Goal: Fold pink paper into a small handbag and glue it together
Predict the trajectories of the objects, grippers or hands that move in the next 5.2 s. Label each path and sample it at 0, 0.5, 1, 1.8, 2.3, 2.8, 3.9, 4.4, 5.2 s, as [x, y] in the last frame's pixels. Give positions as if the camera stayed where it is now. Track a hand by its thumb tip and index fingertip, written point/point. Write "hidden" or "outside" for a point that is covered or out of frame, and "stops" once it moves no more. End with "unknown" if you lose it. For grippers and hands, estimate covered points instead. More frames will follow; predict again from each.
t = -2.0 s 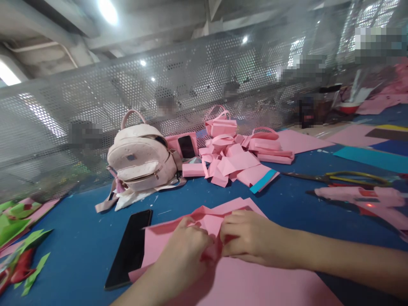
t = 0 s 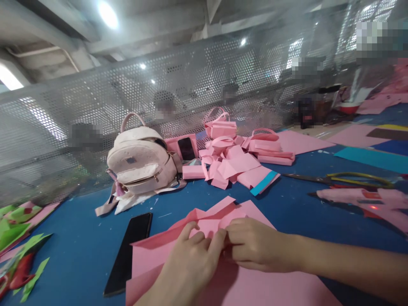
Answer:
folded pink paper piece: [201, 235] [203, 233] [203, 232] [206, 233] [202, 214] [205, 217] [206, 221] [205, 218] [210, 210]
left hand: [206, 240]/[222, 228] [216, 247]/[217, 261] [216, 241]/[223, 240] [215, 243]/[217, 247] [194, 231]/[197, 209] [197, 225]/[206, 208] [202, 225]/[211, 216] [199, 227]/[190, 197] [211, 241]/[204, 206]
right hand: [229, 255]/[228, 260] [229, 245]/[228, 249] [229, 237]/[227, 244] [227, 256]/[228, 255] [211, 219]/[215, 223] [208, 220]/[209, 221] [213, 218]/[213, 213] [212, 216]/[216, 223] [208, 239]/[214, 244]

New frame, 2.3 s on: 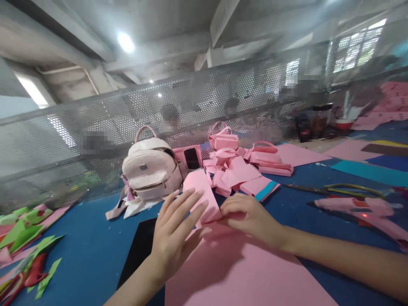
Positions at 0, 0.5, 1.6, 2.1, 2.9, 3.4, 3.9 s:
folded pink paper piece: [210, 212] [212, 216] [213, 220] [212, 218] [216, 211] [213, 221] [207, 224]
left hand: [204, 225]/[208, 206] [205, 224]/[213, 208] [209, 223]/[217, 215] [207, 227]/[199, 200] [217, 238]/[211, 207] [187, 202]/[181, 182] [171, 228]/[165, 225]
right hand: [217, 219]/[221, 223] [215, 219]/[215, 221] [219, 218]/[219, 214] [218, 216]/[222, 221] [216, 232]/[220, 238] [224, 252]/[224, 257] [234, 236]/[223, 243]

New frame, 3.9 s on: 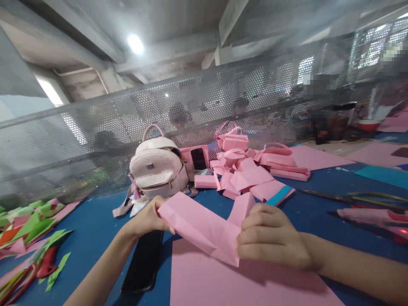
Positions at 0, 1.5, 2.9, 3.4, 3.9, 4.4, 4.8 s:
folded pink paper piece: [218, 231] [229, 252] [229, 250] [237, 243] [235, 237] [234, 226] [234, 228]
left hand: [179, 233]/[172, 229] [225, 251]/[222, 258] [196, 226]/[212, 229] [215, 245]/[228, 221] [239, 270]/[211, 222] [253, 264]/[252, 247] [234, 251]/[236, 219]
right hand: [252, 249]/[237, 255] [248, 256]/[239, 258] [254, 255]/[246, 250] [257, 256]/[242, 259] [265, 259]/[251, 271] unknown

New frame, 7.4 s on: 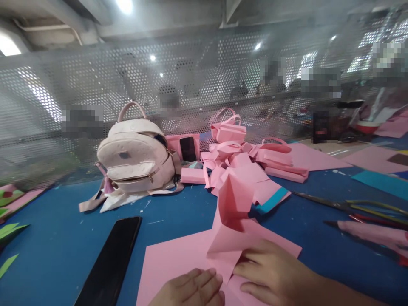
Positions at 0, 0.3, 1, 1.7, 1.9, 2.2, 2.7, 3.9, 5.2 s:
folded pink paper piece: [232, 236] [230, 238] [233, 238] [228, 235] [229, 237] [234, 236] [233, 237] [223, 245] [257, 247]
left hand: [217, 300]/[223, 292] outside/[225, 298] outside/[227, 298] unknown
right hand: [237, 280]/[232, 282] [234, 287]/[229, 287] [227, 271]/[226, 273] [228, 280]/[226, 278] [229, 277]/[225, 278] [230, 274]/[222, 272] [230, 278]/[221, 273] [234, 284]/[232, 281] [240, 290]/[226, 276]

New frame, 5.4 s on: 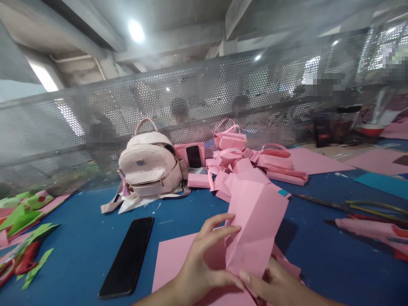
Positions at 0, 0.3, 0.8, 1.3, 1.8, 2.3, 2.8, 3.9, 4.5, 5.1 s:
folded pink paper piece: [252, 234] [253, 238] [252, 239] [229, 230] [227, 229] [226, 227] [228, 229] [218, 229] [216, 230] [212, 229]
left hand: [250, 300]/[239, 231] [245, 297]/[242, 281] [242, 290]/[243, 285] [229, 254]/[227, 260] [229, 254]/[229, 263] [225, 247]/[227, 258] [219, 252]/[223, 255] [210, 264]/[214, 250] [208, 260]/[216, 261] [205, 275]/[214, 262]
right hand: [237, 271]/[228, 263] [240, 277]/[231, 267] [242, 281]/[232, 268] [241, 266]/[254, 262] [245, 253]/[251, 262] [245, 246]/[247, 256] [269, 209]/[262, 201] [247, 264]/[225, 261] [241, 270]/[217, 258] [227, 261]/[211, 254]

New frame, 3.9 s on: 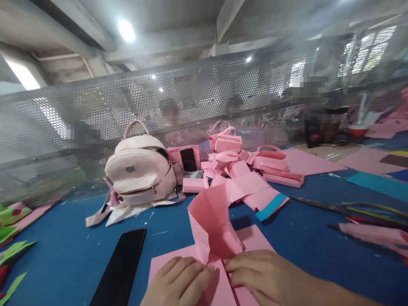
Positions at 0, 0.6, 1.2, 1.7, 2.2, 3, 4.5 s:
folded pink paper piece: [217, 245] [214, 244] [210, 243] [207, 237] [207, 237] [213, 250] [215, 252]
left hand: [208, 293]/[213, 270] [206, 283]/[215, 283] [203, 301]/[213, 283] [199, 300]/[211, 280] [196, 298]/[210, 285] outside/[221, 287] outside/[238, 285]
right hand: [249, 286]/[225, 283] [244, 292]/[216, 278] [227, 279]/[209, 272] [216, 266]/[208, 269] [217, 264]/[209, 267] [233, 291]/[222, 283] [255, 299]/[234, 278]

